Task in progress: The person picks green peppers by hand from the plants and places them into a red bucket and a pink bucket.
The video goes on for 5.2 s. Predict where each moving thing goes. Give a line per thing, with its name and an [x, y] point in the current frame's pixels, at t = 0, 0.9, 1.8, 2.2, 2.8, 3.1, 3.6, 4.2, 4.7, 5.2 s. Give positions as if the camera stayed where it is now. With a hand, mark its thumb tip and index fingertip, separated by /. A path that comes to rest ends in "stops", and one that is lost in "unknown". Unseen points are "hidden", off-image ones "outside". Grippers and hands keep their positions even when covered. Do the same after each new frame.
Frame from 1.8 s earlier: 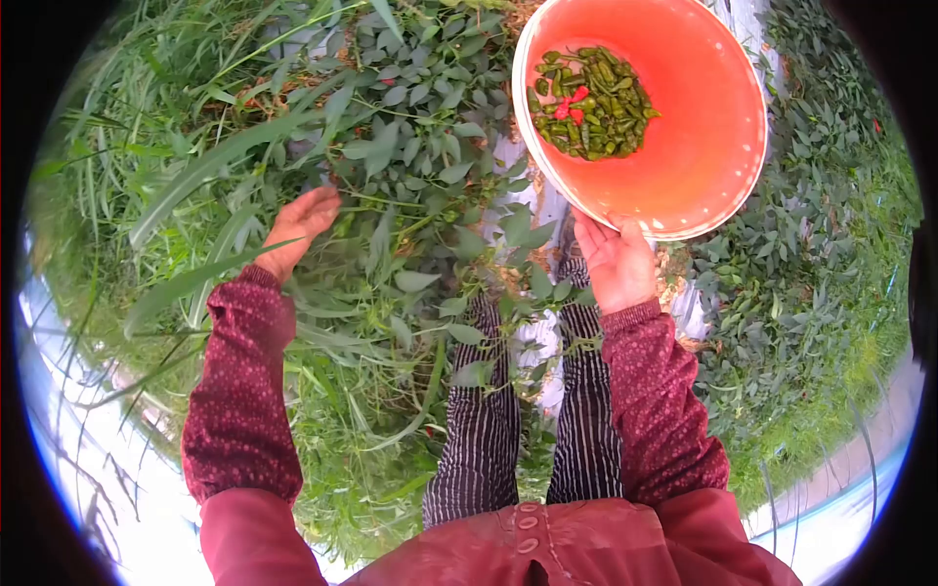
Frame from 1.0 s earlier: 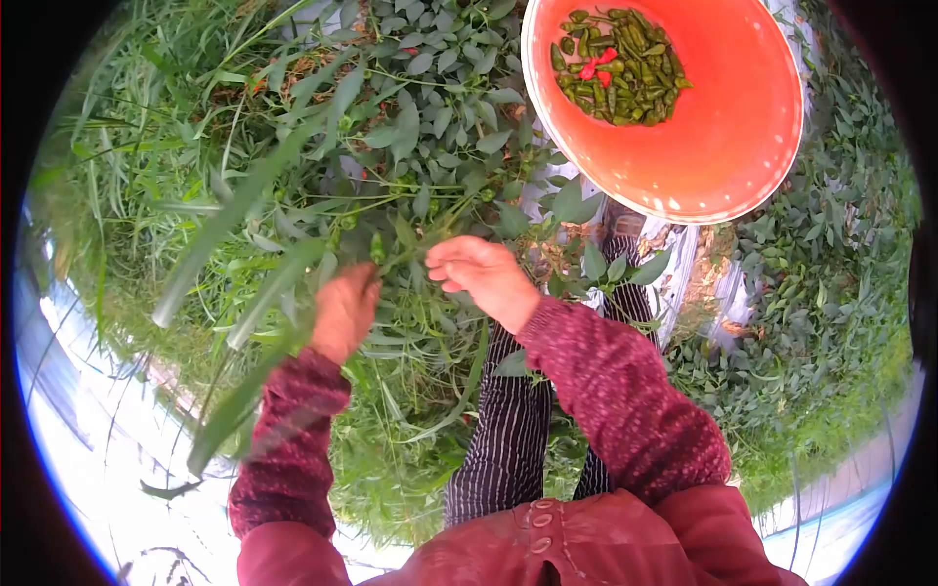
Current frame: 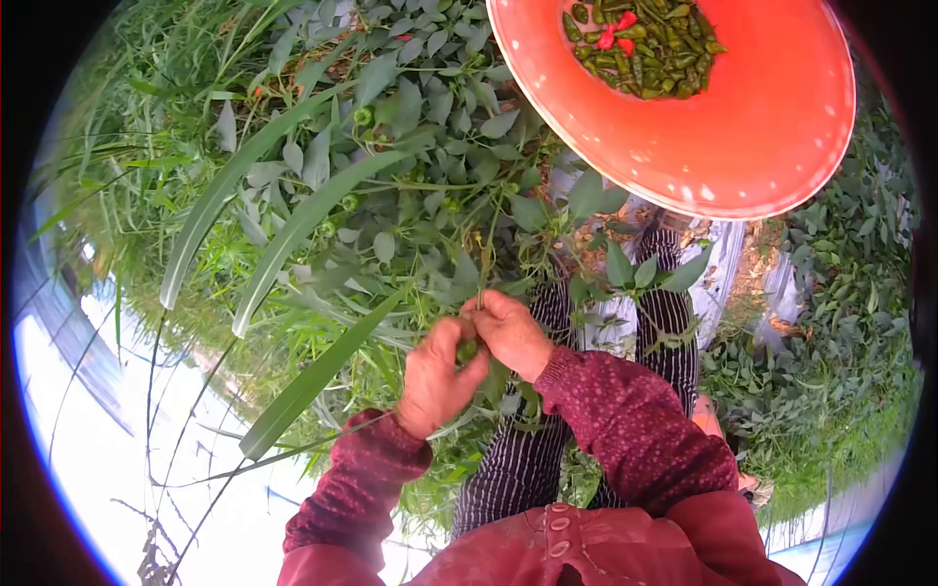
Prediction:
handful of green peppers: [466, 350] hidden [448, 379] hidden hidden hidden [451, 255] [680, 160] hidden hidden
left hand: [478, 349]/[459, 329] [352, 199]/[359, 212] [460, 380]/[452, 378] [463, 502]/[462, 490] [379, 252]/[385, 276] [469, 246]/[452, 252] [461, 269]/[458, 255] [711, 213]/[701, 122] [337, 245]/[343, 224] [477, 383]/[482, 354]
right hand: [472, 315]/[467, 314] [471, 319]/[473, 311] [474, 337]/[467, 336] [452, 331]/[449, 320] [461, 345]/[465, 335] [463, 352]/[469, 344] [464, 345]/[467, 338] [455, 337]/[449, 328] [456, 340]/[442, 319] [459, 301]/[456, 297]

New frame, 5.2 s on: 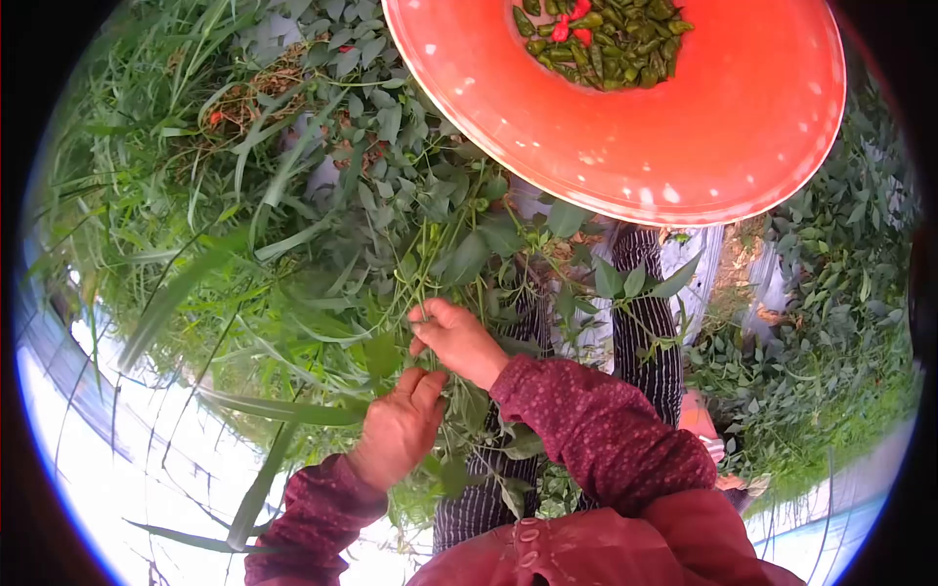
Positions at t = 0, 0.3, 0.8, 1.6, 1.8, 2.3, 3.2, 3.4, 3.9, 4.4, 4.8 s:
handful of green peppers: hidden hidden hidden hidden [448, 202] [436, 288] [442, 289] [444, 290] [473, 242] [455, 279] [441, 270]
left hand: [435, 410]/[437, 381] [419, 416]/[427, 390] [477, 248]/[479, 234] [507, 235]/[508, 220] [467, 212]/[451, 218] [442, 294]/[438, 272] [499, 334]/[510, 302] [472, 291]/[473, 264] [491, 246]/[492, 253] [478, 275]/[478, 266] [483, 247]/[478, 221]
right hand: [412, 326]/[411, 321] [427, 336]/[435, 329] [434, 355]/[434, 346] [446, 344]/[445, 321] [453, 347]/[453, 326] [515, 350]/[509, 340] [526, 278]/[527, 257] [548, 275]/[558, 256] [541, 279]/[555, 261] [539, 280]/[552, 261] [527, 289]/[532, 267]

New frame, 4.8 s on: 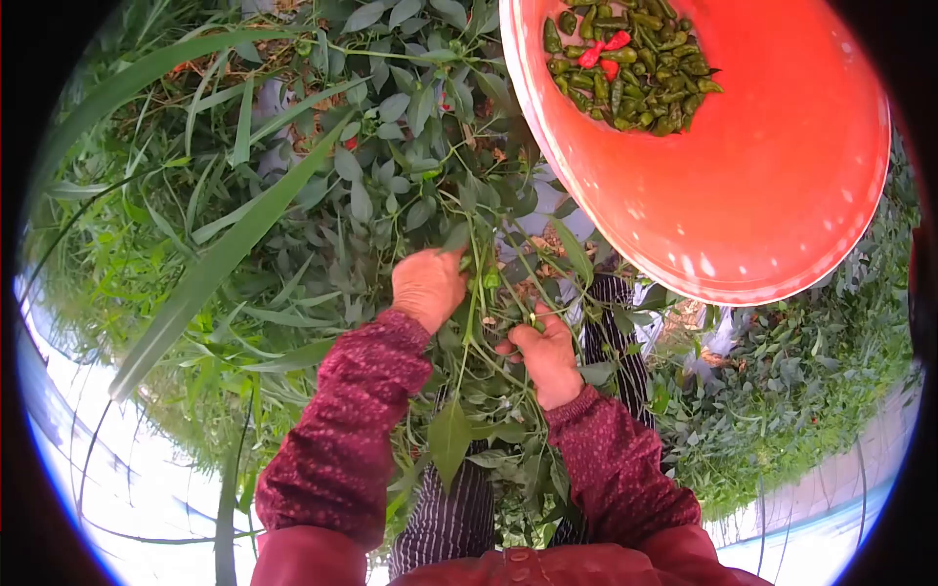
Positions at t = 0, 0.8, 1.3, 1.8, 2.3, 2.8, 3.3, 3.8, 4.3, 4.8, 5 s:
handful of green peppers: [424, 303] [392, 278] [723, 17] hidden hidden hidden hidden hidden hidden hidden hidden
left hand: [460, 275]/[458, 244] [404, 276]/[396, 252] [432, 70]/[465, 38] [434, 203]/[424, 193] [392, 227]/[402, 205] [354, 152]/[374, 131] [379, 222]/[367, 210] [339, 233]/[326, 231] [440, 187]/[426, 168] [423, 198]/[410, 172] [404, 243]/[396, 214]
right hand: [513, 331]/[515, 305] [483, 347]/[491, 306] [463, 348]/[472, 312] [463, 349]/[471, 315] [466, 348]/[474, 316] [479, 359]/[482, 328] [469, 362]/[477, 319] [467, 360]/[474, 326] stops

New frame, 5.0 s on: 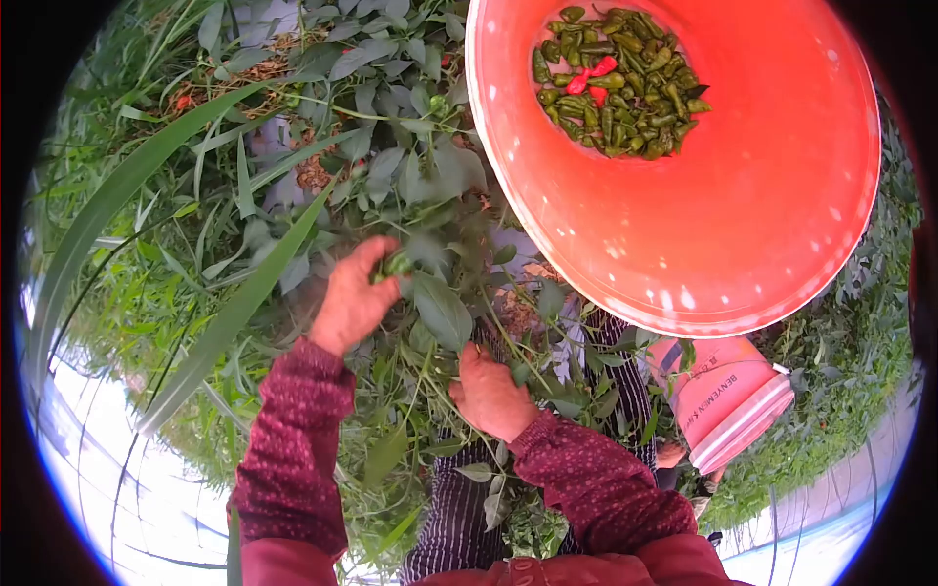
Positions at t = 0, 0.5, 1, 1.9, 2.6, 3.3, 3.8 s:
left hand: [402, 282]/[394, 253] [450, 411]/[450, 382] [468, 442]/[468, 419] [437, 280]/[450, 263] [386, 363]/[376, 358] [380, 219]/[388, 204] [407, 227]/[414, 206]
right hand: [460, 387]/[464, 356] [446, 354]/[437, 347] [444, 378]/[441, 343] [456, 392]/[464, 362] [440, 353]/[456, 307] [434, 387]/[435, 373] [429, 387]/[427, 362]

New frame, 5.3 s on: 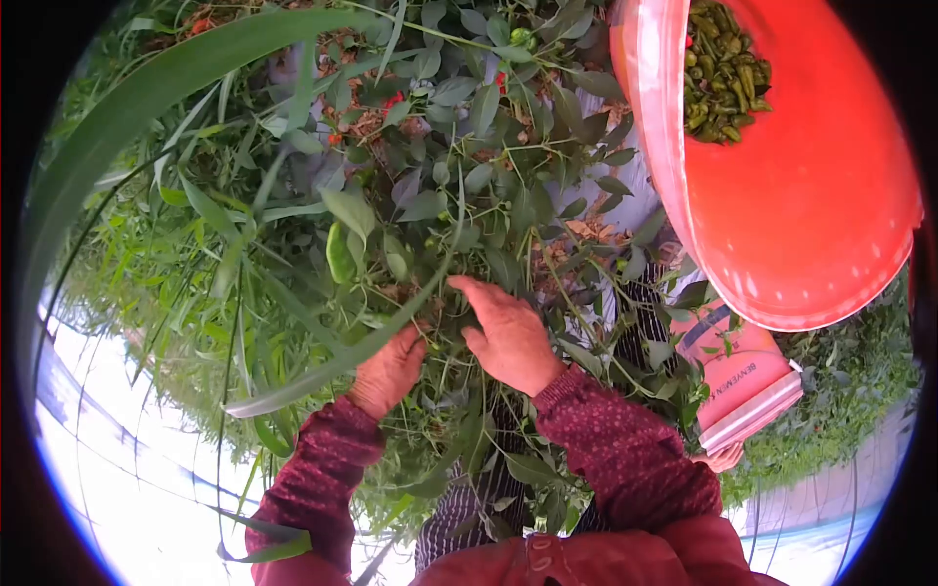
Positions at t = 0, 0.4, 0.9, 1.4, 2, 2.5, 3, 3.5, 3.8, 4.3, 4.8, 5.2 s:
handful of green peppers: [340, 253] [340, 253] [340, 253] [340, 253] [463, 447] [431, 342] [499, 394] hidden hidden hidden hidden hidden
left hand: [424, 347]/[423, 327] [434, 367]/[442, 338] [367, 324]/[369, 310] [474, 363]/[460, 339] [505, 449]/[507, 437] [455, 363]/[442, 336] [580, 429]/[584, 390] [494, 291]/[497, 249] [459, 409]/[479, 378] [506, 431]/[517, 403] [455, 345]/[486, 320] [455, 389]/[461, 360]
right hand: [473, 331]/[465, 276] [472, 355]/[448, 325] [474, 365]/[462, 350] [473, 367]/[467, 353] [476, 371]/[473, 369] [472, 379]/[474, 375] [474, 365]/[473, 363] [488, 390]/[475, 377] [507, 392]/[492, 382] [497, 365]/[484, 331] [499, 362]/[484, 347] [490, 382]/[480, 364]

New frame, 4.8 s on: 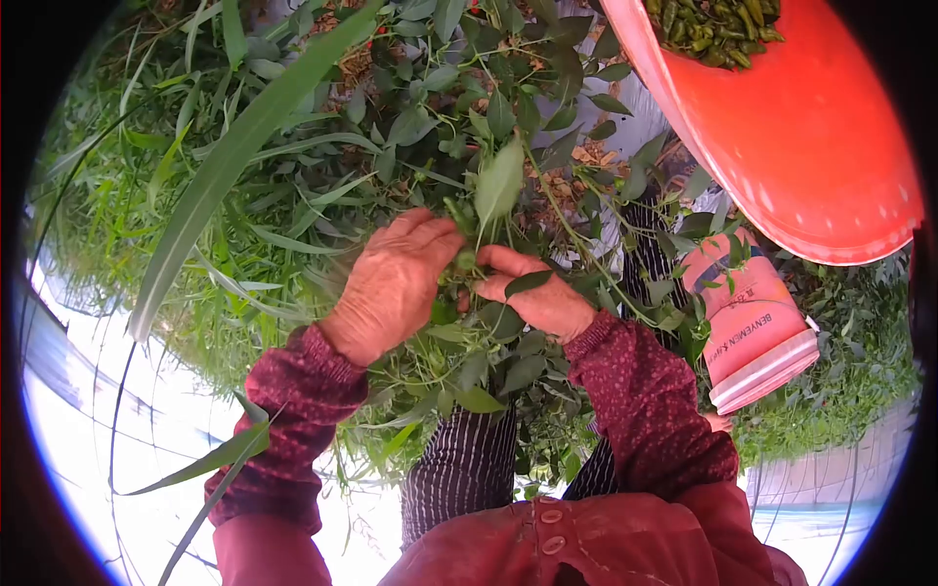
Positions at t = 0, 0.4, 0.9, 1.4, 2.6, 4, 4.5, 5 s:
handful of green peppers: [459, 220] [459, 220] [459, 220] hidden hidden [399, 305] [404, 320] hidden
left hand: [426, 262]/[459, 232] [432, 315]/[438, 281] [375, 304]/[378, 284] [437, 305]/[450, 283] [397, 248]/[395, 228] [404, 317]/[401, 289] [421, 343]/[426, 320] [430, 122]/[429, 124]
right hand: [478, 283]/[463, 268] [469, 306]/[459, 287] [482, 335]/[465, 324] [465, 335]/[462, 325] [439, 319]/[416, 260] [432, 324]/[425, 307] [428, 321]/[424, 311] [442, 326]/[436, 313]

